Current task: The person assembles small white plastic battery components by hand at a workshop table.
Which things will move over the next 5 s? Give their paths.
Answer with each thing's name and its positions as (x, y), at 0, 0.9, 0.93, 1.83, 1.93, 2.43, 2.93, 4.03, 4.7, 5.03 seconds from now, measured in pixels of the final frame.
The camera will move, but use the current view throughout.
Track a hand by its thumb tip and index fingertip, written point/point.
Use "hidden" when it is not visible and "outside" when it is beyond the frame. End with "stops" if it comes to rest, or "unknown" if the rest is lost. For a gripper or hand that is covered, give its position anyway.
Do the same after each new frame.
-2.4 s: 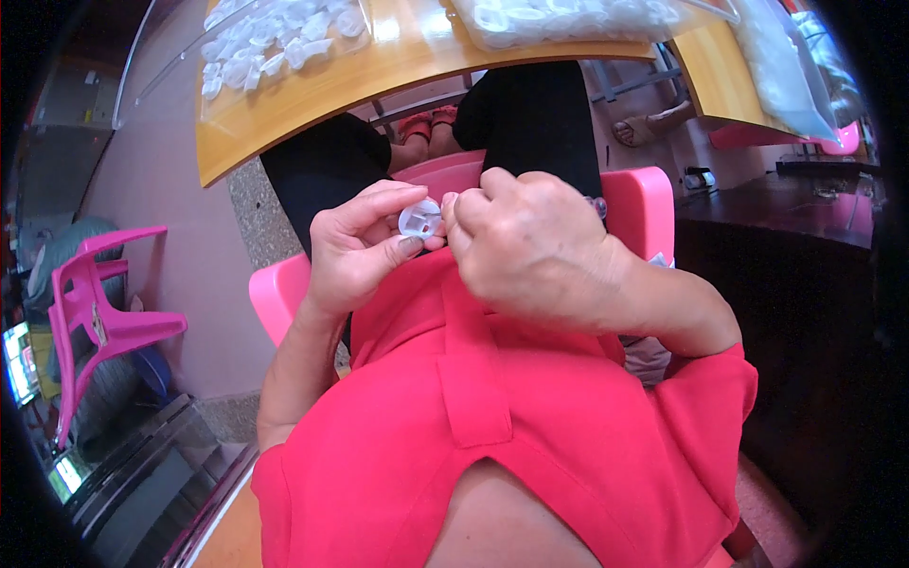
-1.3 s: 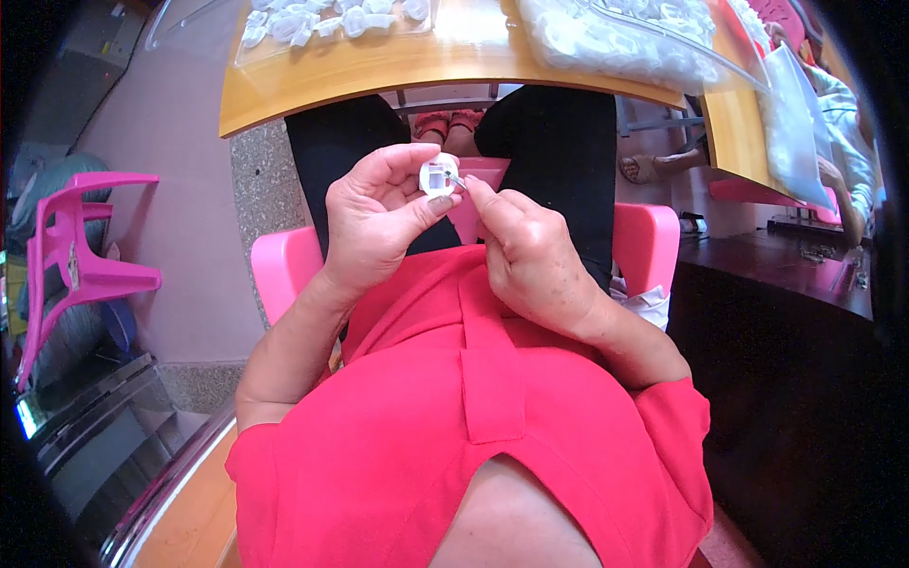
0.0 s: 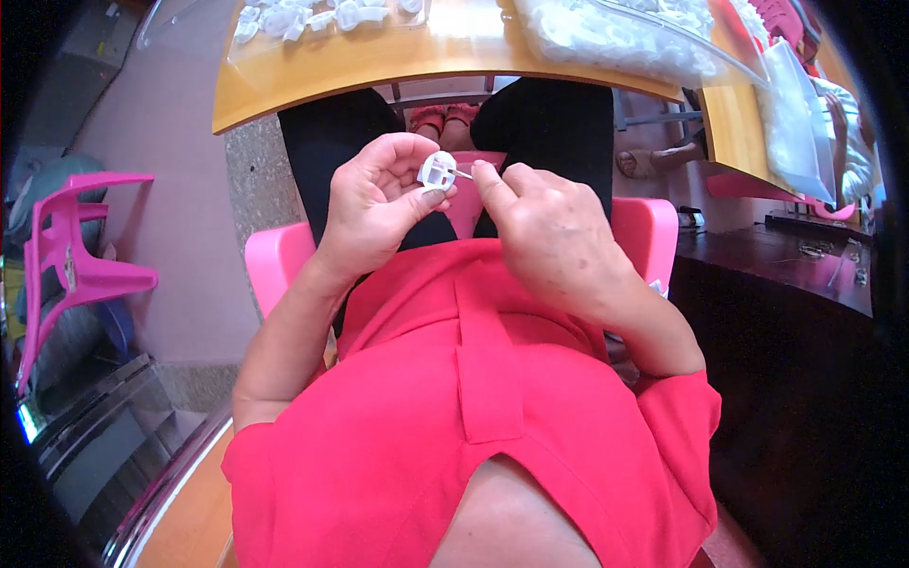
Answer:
small screwdriver with clear handle: (464, 175) (466, 198) (467, 199) (494, 177) (496, 168) (473, 195) (467, 209) (529, 127) (452, 130) (465, 190)
round white plastic battery component: (438, 172) (452, 190) (452, 191) (323, 33) outside hidden hidden hidden hidden hidden
round white plastic battery component: hidden hidden hidden hidden hidden hidden hidden (496, 163) (440, 196) (424, 182)
left hand: (444, 190)/(440, 155) (444, 202)/(463, 166) (444, 202)/(464, 166) (320, 50)/(300, 5) outside outside (546, 19)/(551, 7) (479, 186)/(488, 176) (425, 208)/(447, 145) (415, 217)/(434, 142)
right hand: (503, 213)/(494, 181) (513, 231)/(496, 183) (512, 232)/(496, 184) (530, 206)/(503, 187) (523, 194)/(495, 183) (501, 212)/(476, 204) (496, 227)/(485, 226) (526, 165)/(499, 162) (491, 179)/(465, 144) (520, 216)/(480, 177)

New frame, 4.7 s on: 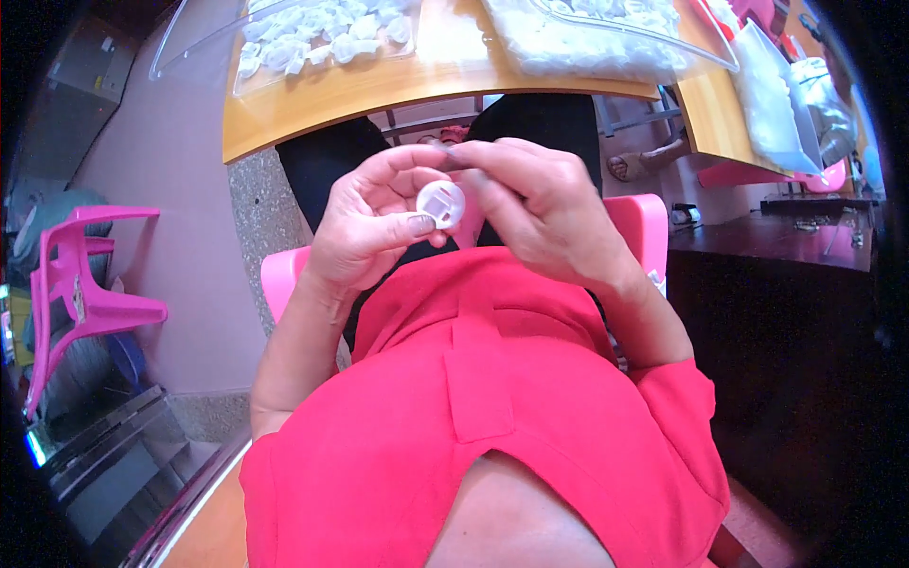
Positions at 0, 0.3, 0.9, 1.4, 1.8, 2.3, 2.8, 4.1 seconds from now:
small screwdriver with clear handle: (446, 145) (462, 198) (462, 197) (465, 198) (469, 181) (467, 194) (464, 197) (473, 193)
round white plastic battery component: (440, 204) (425, 193) (436, 198) (438, 197) (449, 213) (444, 198) stops
left hand: (428, 215)/(443, 159) (419, 224)/(431, 157) (430, 219)/(443, 163) (430, 216)/(444, 162) (442, 230)/(454, 172) (439, 216)/(451, 167) (438, 217)/(450, 172) (447, 212)/(453, 172)
right hand: (483, 185)/(458, 156) (513, 218)/(474, 185) (517, 214)/(478, 185) (516, 215)/(484, 189) (517, 213)/(478, 175) (517, 214)/(476, 182) (513, 220)/(478, 185) (518, 223)/(495, 181)

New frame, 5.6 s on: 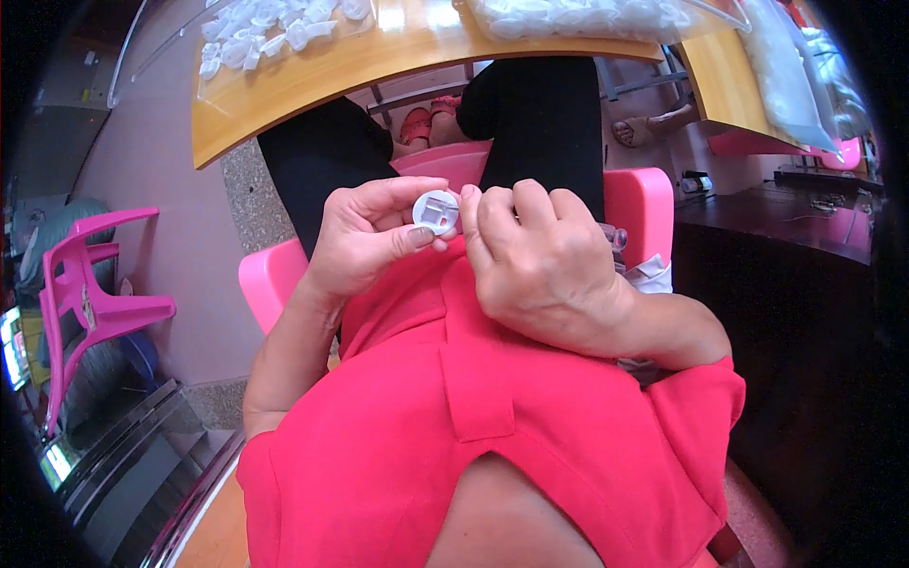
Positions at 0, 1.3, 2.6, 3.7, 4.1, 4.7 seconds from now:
small screwdriver with clear handle: (456, 209) (456, 208) (425, 185) (425, 173) (423, 178) (425, 183)
round white plastic battery component: (436, 213) (435, 210) (410, 186) (401, 173) (403, 173) (414, 177)
left hand: (429, 233)/(442, 181) (428, 229)/(437, 178) (406, 204)/(412, 155) (406, 198)/(398, 141) (412, 197)/(399, 146) (421, 191)/(413, 151)
right hand: (501, 232)/(487, 188) (493, 233)/(491, 194) (463, 215)/(453, 172) (462, 213)/(444, 168) (457, 215)/(443, 171) (455, 207)/(464, 192)

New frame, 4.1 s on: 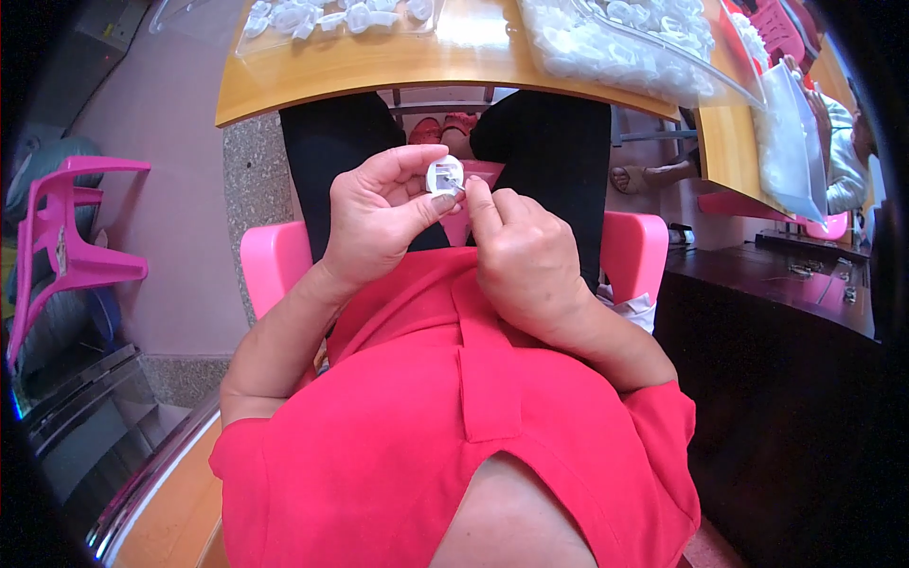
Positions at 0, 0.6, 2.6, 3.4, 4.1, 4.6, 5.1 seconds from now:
small screwdriver with clear handle: (460, 186) (458, 191) (464, 193) (453, 205) (498, 140) (489, 165) (499, 156)
round white plastic battery component: (445, 177) (447, 184) (447, 190) (443, 197) (434, 152) hidden hidden
left hand: (449, 202)/(446, 151) (452, 199)/(452, 159) (423, 181)/(457, 164) (427, 183)/(454, 176) (412, 143)/(442, 131) outside outside
right hand: (485, 227)/(481, 184) (483, 220)/(492, 208) (503, 228)/(488, 174) (487, 231)/(478, 193) (543, 166)/(522, 126) (512, 188)/(513, 180) (521, 183)/(519, 173)

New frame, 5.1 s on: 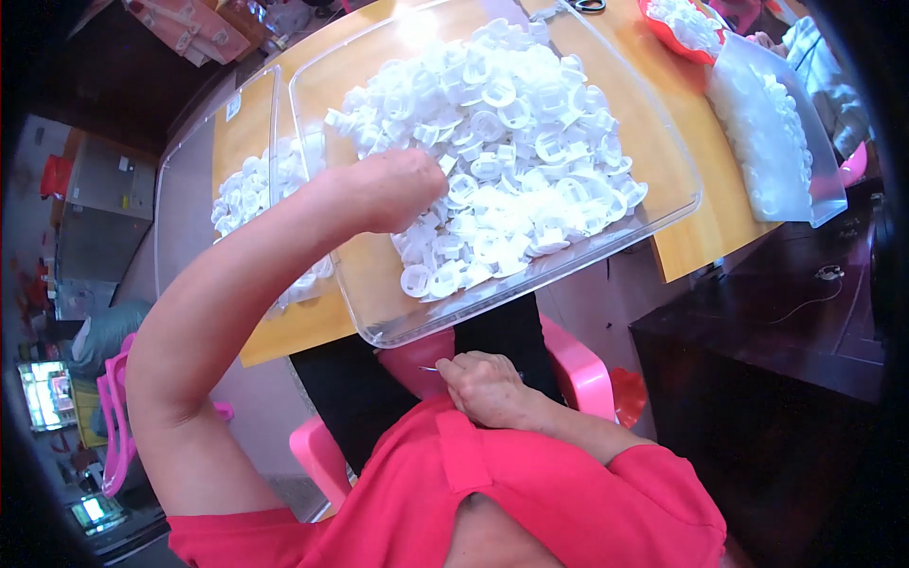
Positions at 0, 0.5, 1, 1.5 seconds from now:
small screwdriver with clear handle: (432, 369) (440, 357) (395, 387) (358, 379)
round white plastic battery component: hidden (422, 169) (335, 381) (347, 379)
left hand: (404, 202)/(418, 200) (415, 194)/(432, 153) (312, 382)/(324, 356) (342, 393)/(339, 362)
right hand: (455, 385)/(451, 376) (460, 369)/(456, 362) (425, 395)/(396, 384) (381, 395)/(361, 376)

